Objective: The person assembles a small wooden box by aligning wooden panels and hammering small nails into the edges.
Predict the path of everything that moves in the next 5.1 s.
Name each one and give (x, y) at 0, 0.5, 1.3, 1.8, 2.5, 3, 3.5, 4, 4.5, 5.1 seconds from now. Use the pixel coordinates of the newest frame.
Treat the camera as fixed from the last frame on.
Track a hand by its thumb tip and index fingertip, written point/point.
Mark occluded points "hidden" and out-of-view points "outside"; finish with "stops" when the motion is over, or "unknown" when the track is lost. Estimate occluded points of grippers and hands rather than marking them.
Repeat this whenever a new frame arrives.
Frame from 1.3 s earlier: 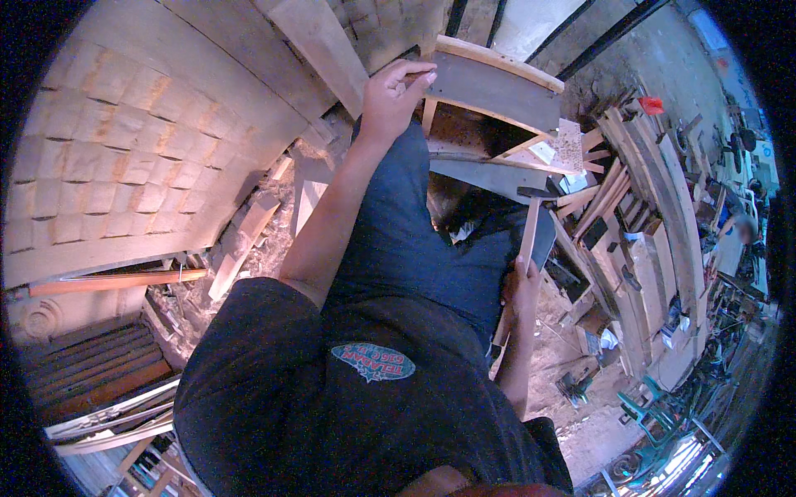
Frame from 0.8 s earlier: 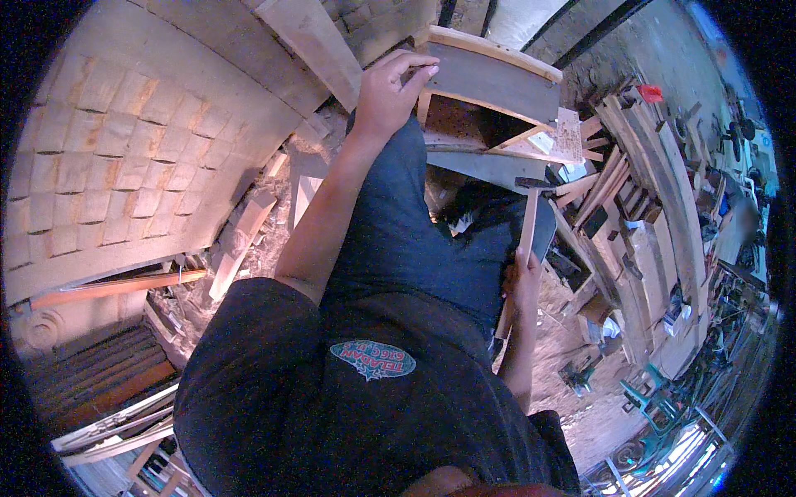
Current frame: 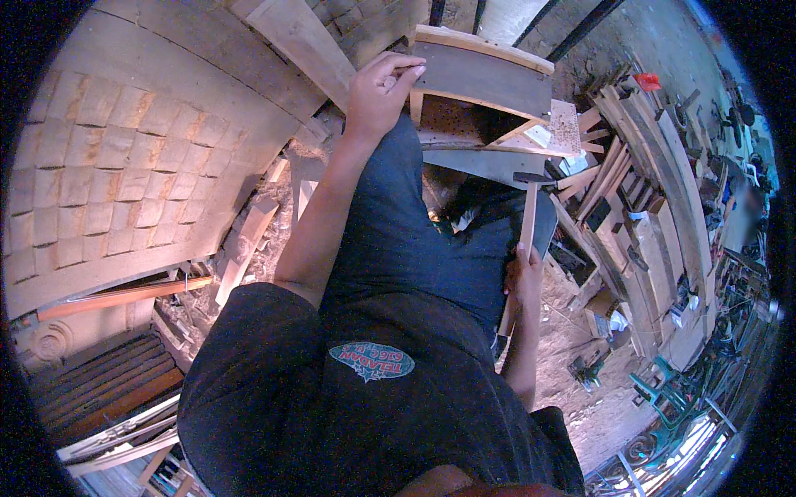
hammer with wooden handle: (529, 220) (528, 219) (527, 220) (527, 219) (485, 118) (484, 110) (482, 113) (491, 118) (486, 113) (483, 112)
small metal nail: (422, 67) (424, 71) (424, 72) (424, 74) (395, 70) (374, 69) (374, 71) (385, 76) (385, 74) (386, 82)
left hand: (420, 69)/(421, 61) (423, 75)/(422, 64) (417, 73)/(417, 66) (417, 73)/(418, 66) (424, 79)/(422, 69) stops
right hand: (521, 242)/(515, 253) (521, 241)/(515, 252) (520, 243)/(514, 253) (520, 243)/(514, 254) (491, 178)/(506, 187) (489, 170)/(507, 178) (490, 173)/(502, 176) stops

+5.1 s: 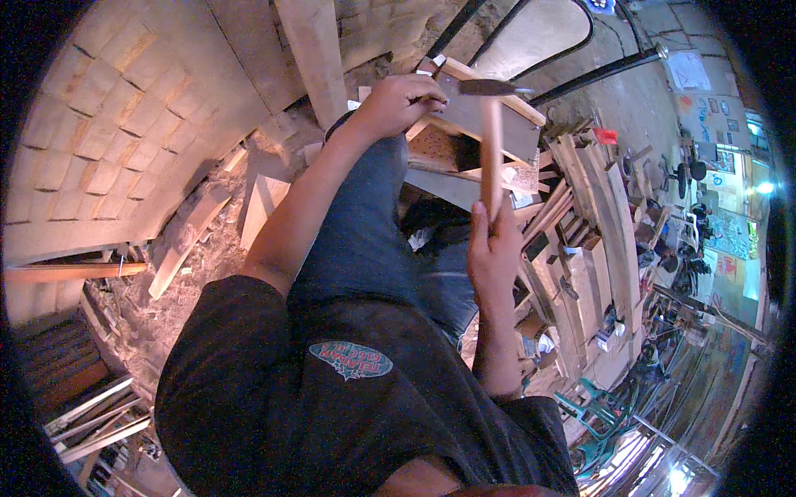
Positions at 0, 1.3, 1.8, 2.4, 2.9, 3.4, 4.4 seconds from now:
hammer with wooden handle: (491, 149) (497, 133) (486, 141) (489, 149) (506, 141) (568, 187) (569, 170)
left hand: (438, 104)/(442, 98) (434, 122)/(420, 107) (433, 125)/(419, 104) (433, 133)/(418, 137) (431, 134)/(419, 134) (430, 133)/(408, 79) (426, 141)/(421, 86)
right hand: (484, 201)/(489, 209) (492, 181)/(495, 191) (483, 188)/(487, 199) (488, 200)/(493, 206) (497, 195)/(504, 208) (523, 189)/(544, 187) (541, 175)/(534, 174)

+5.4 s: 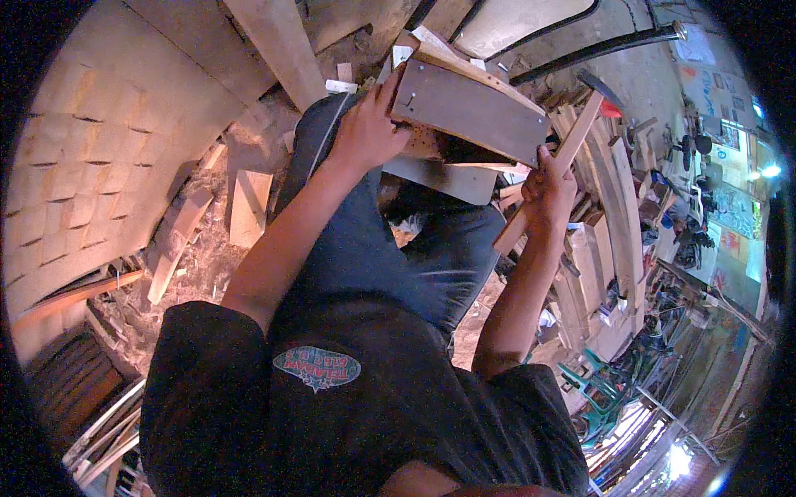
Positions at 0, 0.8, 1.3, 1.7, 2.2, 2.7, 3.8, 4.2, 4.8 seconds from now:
hammer with wooden handle: (573, 140) (574, 136) (559, 138) (554, 141) (553, 142) (539, 152) (453, 159) (453, 159) (466, 162)
left hand: (404, 126)/(395, 64) (406, 127)/(396, 63) (407, 126)/(397, 64) (412, 131)/(402, 62) (418, 113)/(417, 90) (405, 100)/(414, 95) (401, 104)/(406, 95) (408, 108)/(413, 96) (413, 111)/(417, 97)
right hand: (543, 148)/(544, 161) (550, 145)/(550, 163) (535, 148)/(534, 164) (533, 150)/(532, 165) (530, 152)/(526, 166) (521, 150)/(517, 166) (446, 217)/(453, 213) (449, 219)/(460, 214) (452, 222)/(463, 220)

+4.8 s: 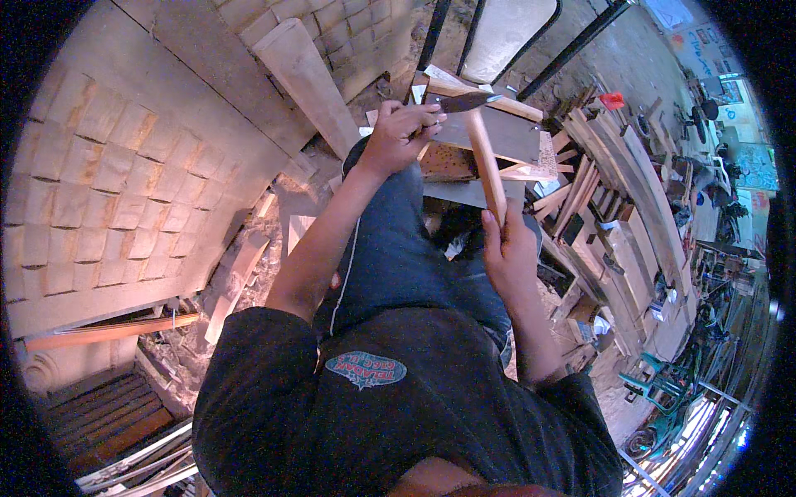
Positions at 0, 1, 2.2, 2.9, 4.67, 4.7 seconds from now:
hammer with wooden handle: (486, 162) (567, 163) (555, 140) (582, 177) (485, 131) (492, 128)
left hand: (438, 133)/(438, 121) (436, 129)/(437, 122) (450, 153)/(425, 85) (449, 156)/(425, 86) (459, 148)/(431, 82) (459, 148)/(431, 82)
right hand: (485, 211)/(495, 211) (529, 187)/(543, 176) (527, 167)/(532, 154) (569, 194)/(563, 180) (506, 175)/(513, 177) (507, 173)/(514, 176)

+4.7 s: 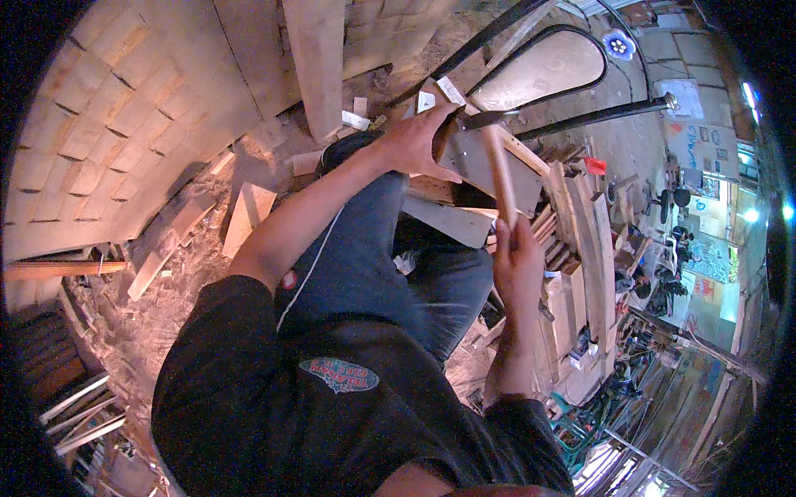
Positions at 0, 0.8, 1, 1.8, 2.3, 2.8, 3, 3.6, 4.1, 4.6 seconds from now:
hammer with wooden handle: (501, 174) (511, 177) (514, 168) (551, 238) (542, 210) (561, 196) (586, 215) (566, 288) (519, 276) (525, 273)
small wooden box with dark panel: (490, 164) (493, 166) (493, 163) (495, 168) (485, 166) (497, 168) (518, 199) (444, 302) (382, 312) (377, 315)
left hand: (457, 178)/(456, 102) (462, 183)/(460, 106) (459, 182)/(454, 105) (461, 184)/(458, 108) (453, 181)/(448, 102) (467, 192)/(449, 113) (485, 224)/(462, 149) (380, 372)/(343, 214) (317, 370)/(282, 237) (309, 367)/(269, 232)
right hand: (501, 223)/(504, 226) (498, 220)/(507, 226) (502, 217)/(510, 225) (519, 242)/(522, 249) (521, 206)/(519, 208) (552, 201)/(532, 203) (580, 227)/(556, 223) (536, 332)/(508, 299) (471, 361)/(491, 271) (446, 374)/(497, 261)

